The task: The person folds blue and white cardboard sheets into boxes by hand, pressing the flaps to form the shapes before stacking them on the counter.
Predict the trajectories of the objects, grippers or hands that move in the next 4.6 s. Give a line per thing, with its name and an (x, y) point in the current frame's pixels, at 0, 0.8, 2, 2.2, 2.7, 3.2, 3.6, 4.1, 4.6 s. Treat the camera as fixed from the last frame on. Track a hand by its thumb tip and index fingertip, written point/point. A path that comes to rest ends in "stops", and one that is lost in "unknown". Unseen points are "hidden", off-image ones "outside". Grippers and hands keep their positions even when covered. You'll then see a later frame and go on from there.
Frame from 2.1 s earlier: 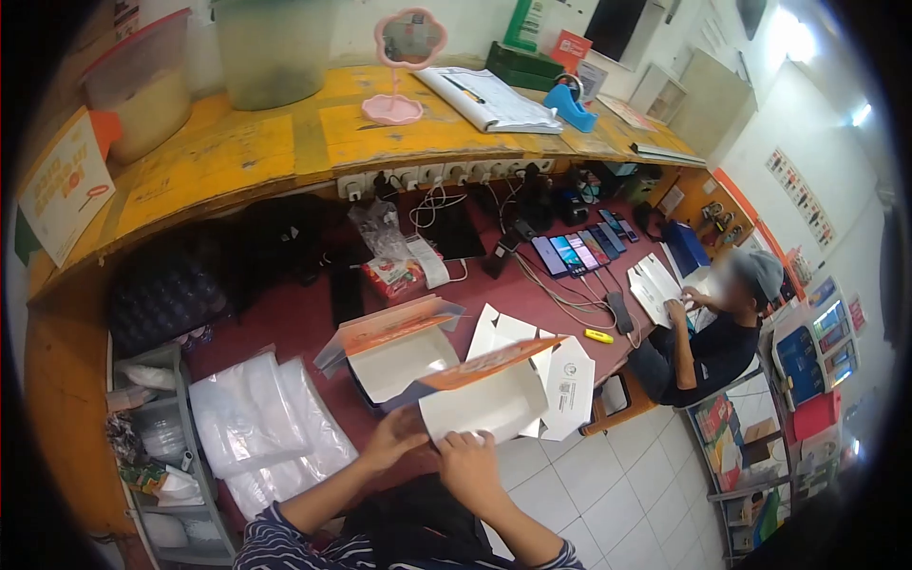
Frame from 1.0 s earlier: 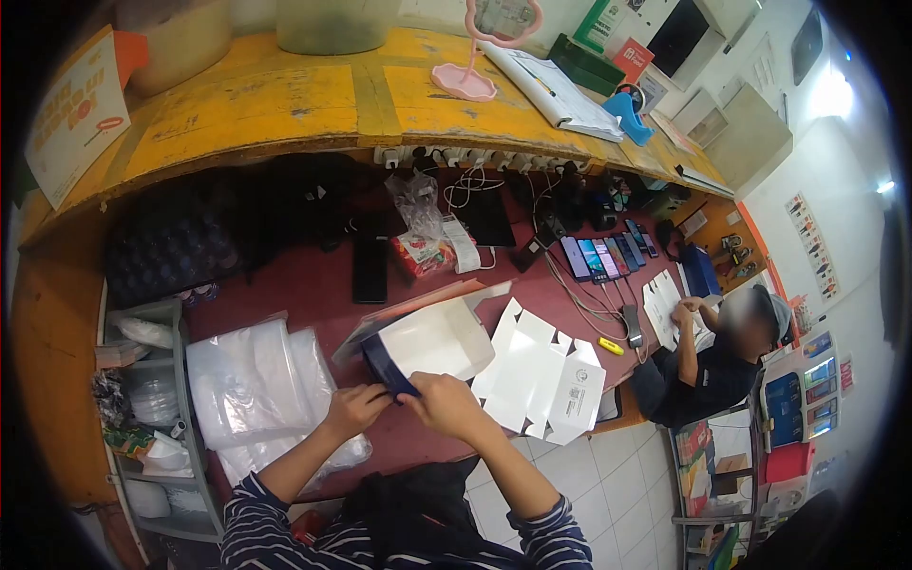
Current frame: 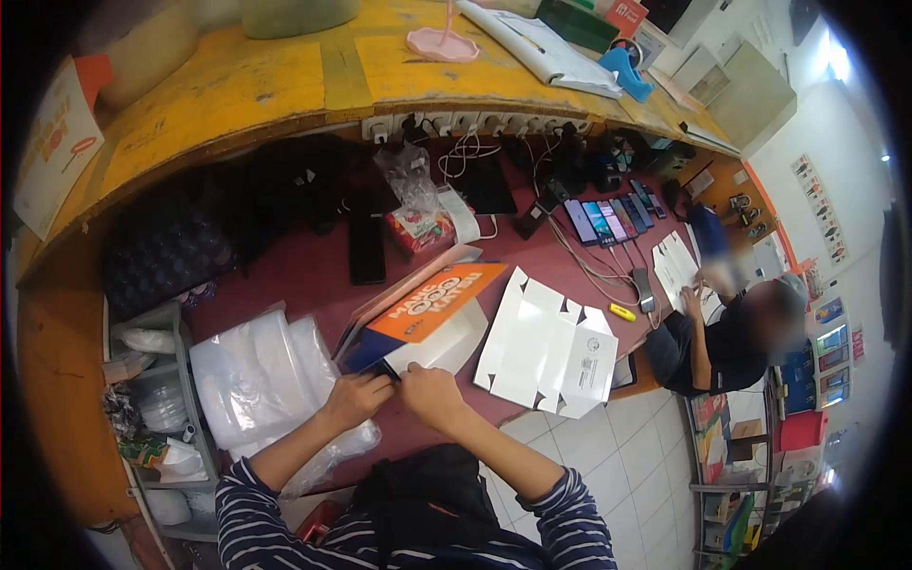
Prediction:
blue and orange cardboard box: (544, 349) (544, 349) (617, 395) (622, 433) (617, 439) (643, 470) (634, 470) (582, 465) (608, 464)
left hand: (385, 396)/(386, 392) (436, 414)/(439, 401) (611, 428)/(615, 413) (615, 467)/(617, 460) (615, 471)/(621, 478) (613, 473)/(620, 454) (609, 454)/(610, 447) (583, 436)/(597, 419) (604, 496)/(629, 474)
right hand: (405, 381)/(408, 379) (476, 369)/(476, 354) (632, 471)/(627, 461) (638, 488)/(645, 493) (637, 492)/(641, 485) (595, 503)/(625, 492) (573, 485)/(595, 476) (620, 504)/(611, 487) (619, 493)/(629, 483)

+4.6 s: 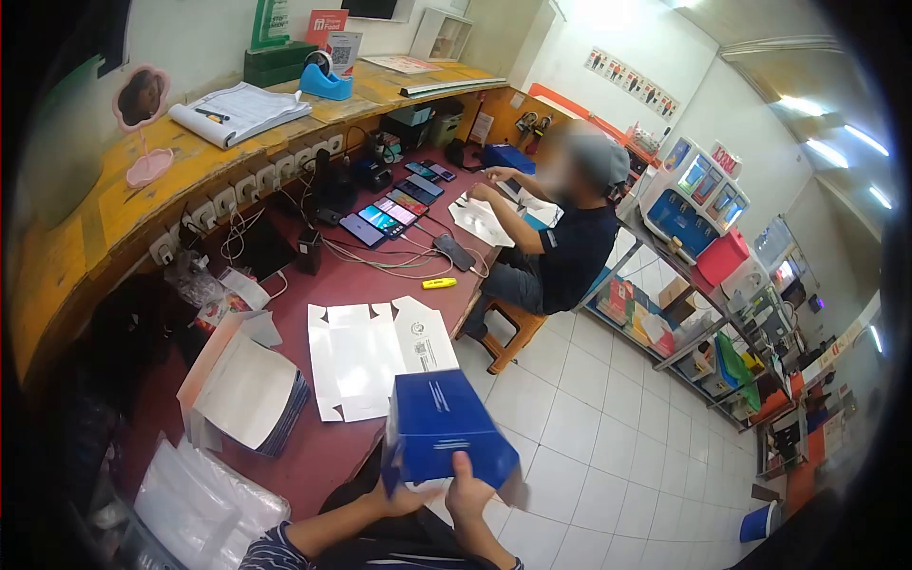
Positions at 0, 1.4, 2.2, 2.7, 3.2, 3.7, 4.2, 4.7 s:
blue and orange cardboard box: (445, 430) (425, 416) (325, 402) (238, 389) (232, 399) (241, 391) stops
left hand: (440, 464)/(430, 435) (399, 436)/(400, 446) (299, 456)/(289, 437) (246, 462)/(243, 457) (250, 468)/(247, 458) (251, 467)/(251, 460) (229, 443)/(223, 432) (375, 458)/(372, 444)
right hand: (469, 452)/(483, 436) (428, 451)/(445, 427) (324, 473)/(324, 463) (237, 447)/(245, 438) (231, 470)/(237, 456) (249, 452)/(261, 447) (237, 432)/(247, 432) (283, 377)/(295, 341)

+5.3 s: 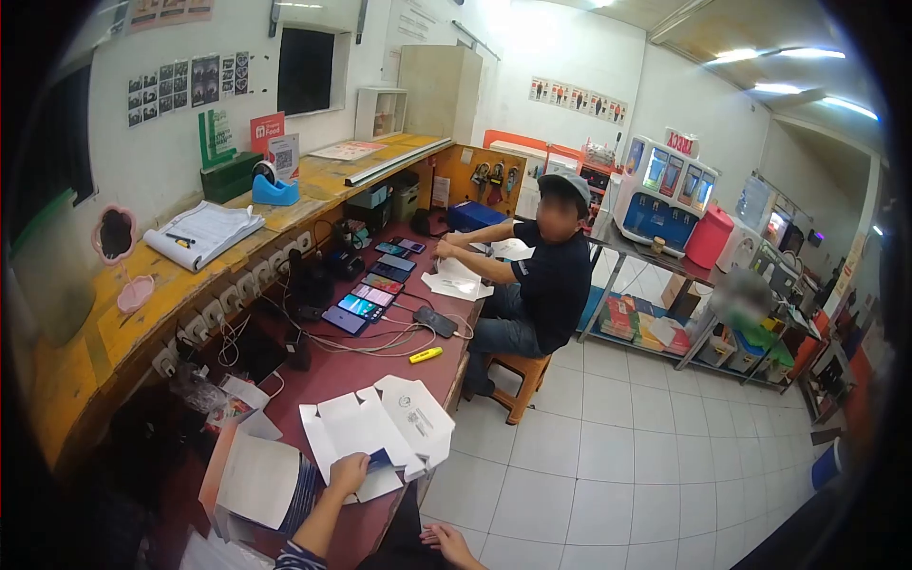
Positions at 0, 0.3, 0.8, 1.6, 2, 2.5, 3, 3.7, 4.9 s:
blue and orange cardboard box: (373, 432) (388, 419) (442, 463) (439, 478) (479, 468) (502, 468) (485, 471) (457, 494) (453, 479)
left hand: (371, 462)/(368, 465) (395, 465)/(397, 457) (425, 511)/(423, 500) (372, 486)/(406, 478) (401, 497)/(399, 488) (423, 507)/(415, 512) (391, 500)/(417, 491) (396, 521)/(411, 529) (428, 502)/(428, 500)
right hand: (438, 523)/(428, 525) (429, 512)/(412, 513) (514, 508)/(520, 497) (487, 512)/(493, 502) (485, 526)/(506, 506) (441, 533)/(469, 507) (428, 541)/(435, 518) (483, 515)/(490, 491) (477, 502)/(491, 496)

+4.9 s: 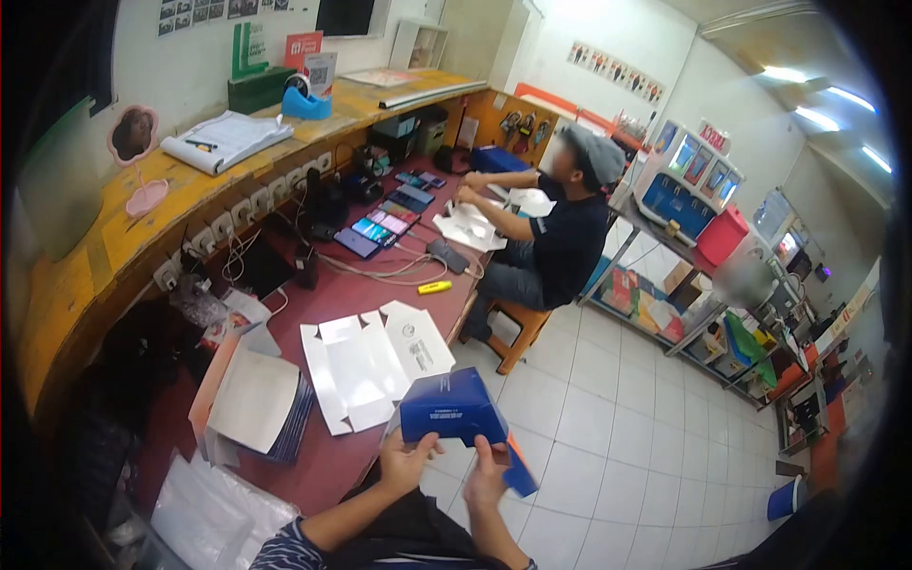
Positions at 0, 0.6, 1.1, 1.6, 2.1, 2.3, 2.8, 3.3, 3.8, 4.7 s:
blue and orange cardboard box: (456, 413) (467, 417) (424, 417) (396, 445) (247, 409) (239, 405) (238, 414) (243, 401) (257, 401) (250, 397)
left hand: (433, 433)/(432, 431) (418, 438)/(425, 437) (404, 437)/(406, 452) (356, 457)/(335, 430) (274, 481)/(261, 463) (261, 472)/(249, 459) (259, 476)/(253, 465) (258, 475)/(258, 472) (245, 464)/(238, 455) (309, 448)/(300, 440)
right hand: (479, 440)/(493, 435) (474, 441)/(499, 421) (437, 449)/(444, 429) (361, 469)/(367, 447) (261, 481)/(261, 468) (249, 470)/(251, 457) (244, 486)/(248, 473) (257, 462)/(268, 456) (248, 452)/(254, 448) (398, 425)/(401, 417)

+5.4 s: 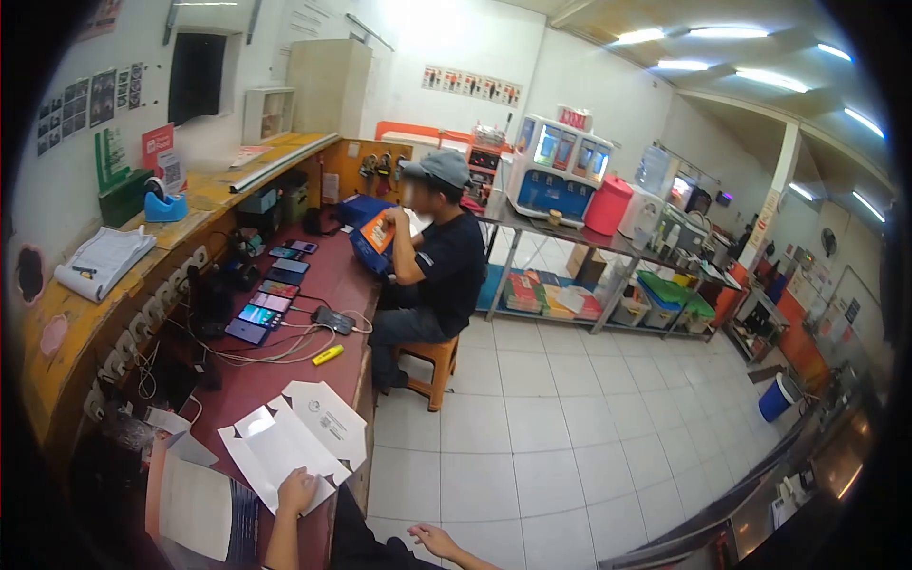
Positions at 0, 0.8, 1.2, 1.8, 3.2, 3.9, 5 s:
blue and orange cardboard box: (294, 446) (225, 442) (348, 454) (377, 484) (349, 472) (344, 463) (362, 507)
left hand: (320, 487)/(308, 476) (273, 478)/(264, 468) (345, 510)/(341, 498) (293, 492)/(332, 482) (345, 524)/(364, 513) (344, 511)/(339, 506) (320, 528)/(297, 510)
right hand: (414, 528)/(412, 530) (354, 522)/(340, 524) (429, 498)/(427, 490) (404, 512)/(413, 496) (405, 501)/(407, 485) (410, 493)/(410, 475) (350, 515)/(350, 492)

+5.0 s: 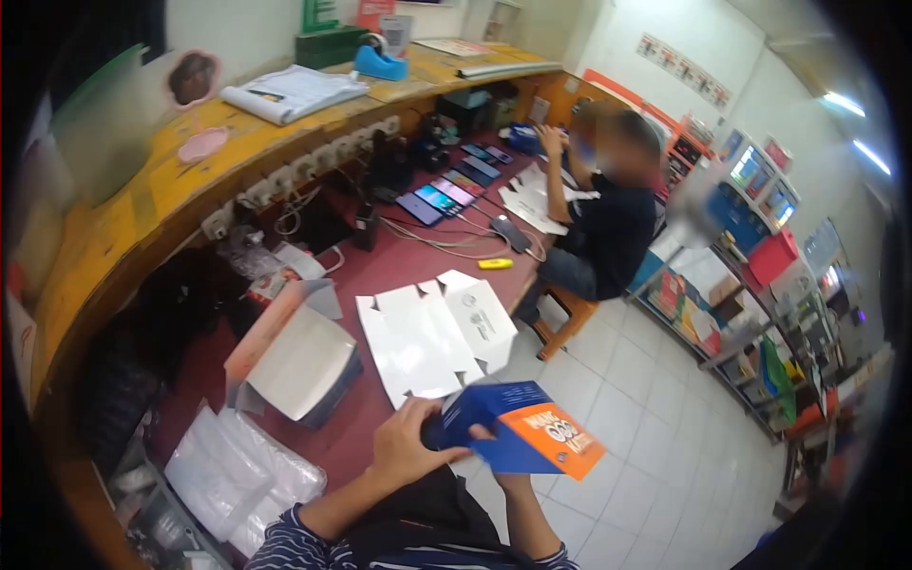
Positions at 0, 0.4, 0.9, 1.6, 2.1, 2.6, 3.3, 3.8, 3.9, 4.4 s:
blue and orange cardboard box: (506, 427) (340, 363) (281, 357) (289, 356) (288, 356) (305, 361) stops
blue and orange cardboard box: (433, 336) (433, 336) (433, 336) (433, 336) (433, 336) (430, 329) (457, 333) (548, 379) (549, 406) (530, 375)
left hand: (451, 432)/(439, 406) (334, 445)/(309, 416) (283, 432)/(283, 427) (282, 424)/(279, 414) (376, 441)/(372, 426) (443, 394)/(431, 366) (437, 347)/(438, 345) (511, 417)/(513, 409) (523, 434)/(528, 423) (492, 417)/(494, 404)
right hand: (482, 429)/(493, 407) (344, 444)/(347, 434) (287, 420)/(295, 413) (281, 410)/(291, 412) (315, 349)/(323, 307) (430, 412)/(429, 395) (445, 408)/(425, 413) (553, 430)/(570, 426) (536, 438)/(546, 439) (551, 439)/(566, 429)

